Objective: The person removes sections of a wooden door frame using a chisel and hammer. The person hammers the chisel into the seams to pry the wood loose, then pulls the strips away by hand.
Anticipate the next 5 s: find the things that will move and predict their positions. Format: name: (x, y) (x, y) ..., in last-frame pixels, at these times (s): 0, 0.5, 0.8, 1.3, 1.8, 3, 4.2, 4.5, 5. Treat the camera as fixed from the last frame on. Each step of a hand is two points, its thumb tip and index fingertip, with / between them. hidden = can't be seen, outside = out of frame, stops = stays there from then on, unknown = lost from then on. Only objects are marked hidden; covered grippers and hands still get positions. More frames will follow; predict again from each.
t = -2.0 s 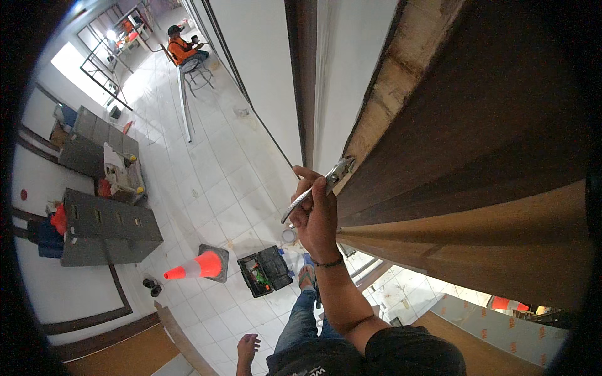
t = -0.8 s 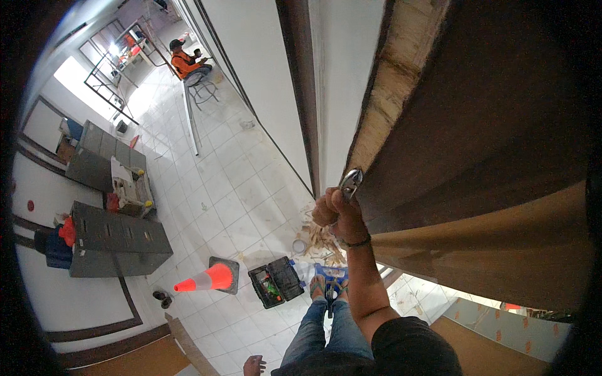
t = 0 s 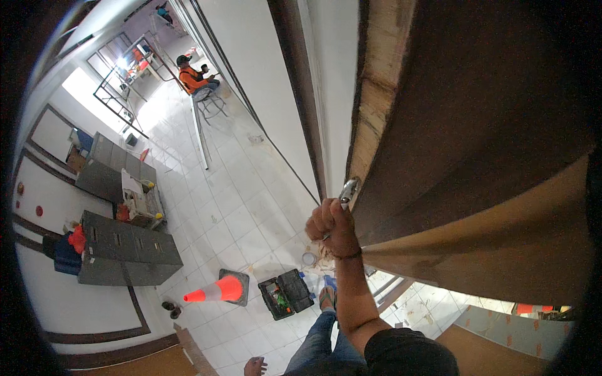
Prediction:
silver slip-joint pliers: (343, 203) (353, 202) (267, 291) (289, 311) (328, 292) (321, 167) (330, 156) (335, 157) (352, 153)
left hand: (261, 358)/(263, 358) (263, 361)/(266, 360) (272, 359)/(273, 361) (266, 296)/(276, 290) (277, 283)/(280, 271) (252, 341)/(255, 341) (257, 355)/(255, 350) (259, 361)/(258, 357) (256, 316)/(259, 316)
right hand: (340, 198)/(332, 223) (354, 205)/(348, 227) (259, 292)/(260, 302) (280, 317)/(297, 326) (318, 300)/(315, 296) (343, 138)/(306, 172) (326, 121)/(292, 166) (329, 141)/(326, 183) (327, 152)/(330, 187)

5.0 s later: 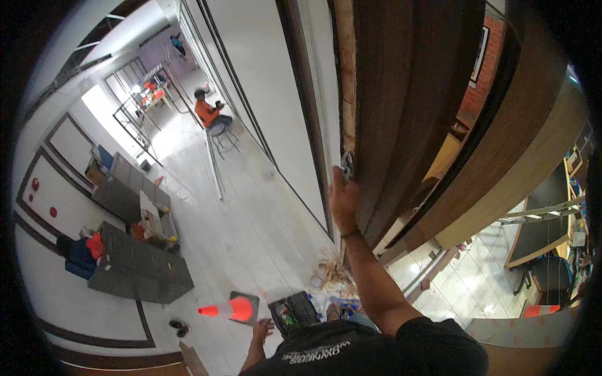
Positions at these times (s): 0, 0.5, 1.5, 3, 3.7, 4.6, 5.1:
silver slip-joint pliers: (344, 172) (331, 175) (311, 283) (339, 168) (325, 166) (346, 170) (345, 173)
left hand: (272, 319)/(274, 320) (285, 310)/(285, 313) (285, 263)/(288, 260) (270, 338)/(269, 338) stops
right hand: (330, 171)/(333, 192) (326, 166)/(322, 192) (305, 285)/(302, 291) (341, 163)/(336, 188) (333, 152)/(316, 168) (344, 169)/(343, 192) (345, 172)/(344, 196)

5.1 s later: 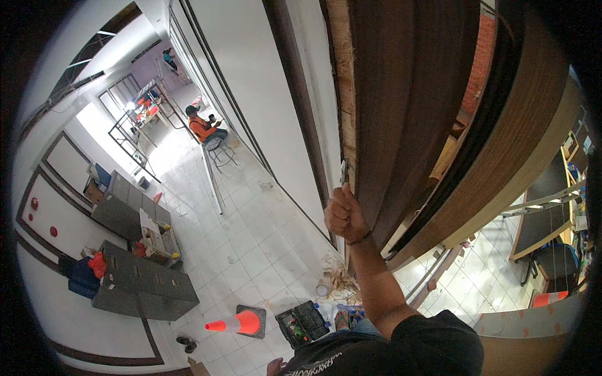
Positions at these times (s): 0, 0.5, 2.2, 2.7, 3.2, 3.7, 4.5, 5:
silver slip-joint pliers: (343, 183) (327, 179) (319, 184) (294, 244) (337, 205) (348, 185) (345, 178) (342, 181)
left hand: (280, 351)/(280, 351) (281, 339)/(282, 340) (287, 370)/(282, 363) (283, 350)/(283, 350) (295, 359)/(297, 360) (292, 340)/(294, 341) (282, 354)/(281, 353) (278, 355)/(280, 356)
right hand: (344, 183)/(344, 207) (324, 173)/(318, 196) (315, 177)/(307, 200) (286, 241)/(278, 263) (331, 203)/(328, 223) (340, 179)/(336, 205) (342, 178)/(344, 200) (338, 178)/(336, 200)

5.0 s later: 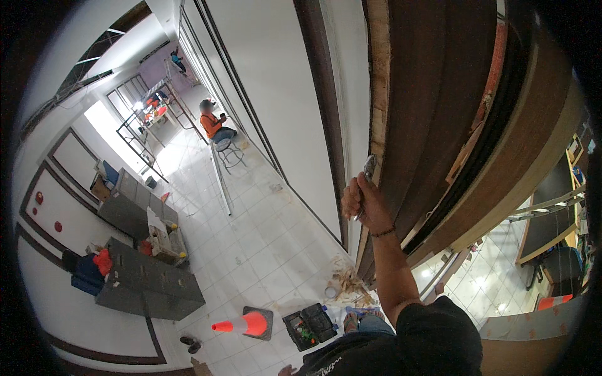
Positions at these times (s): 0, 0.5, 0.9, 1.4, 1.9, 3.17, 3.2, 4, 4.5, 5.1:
silver slip-joint pliers: (366, 178) (365, 177) (331, 251) (343, 309) (357, 311) (359, 141) (363, 143) (356, 151) (352, 118) (346, 105)
left hand: (287, 356)/(290, 357) (286, 353)/(289, 354) (286, 348)/(288, 349) (327, 300)/(332, 300) (332, 290)/(333, 291) (269, 314)/(268, 307) (254, 309)/(252, 301) (231, 325)/(237, 322) (302, 346)/(303, 348) (294, 344)/(296, 346)
right hand: (362, 175)/(359, 197) (365, 170)/(360, 194) (323, 253)/(331, 269) (337, 314)/(355, 318) (351, 316)/(348, 317) (361, 116)/(337, 114) (358, 119)/(334, 116) (351, 126)/(328, 132) (359, 90)/(332, 115) (360, 74)/(335, 94)

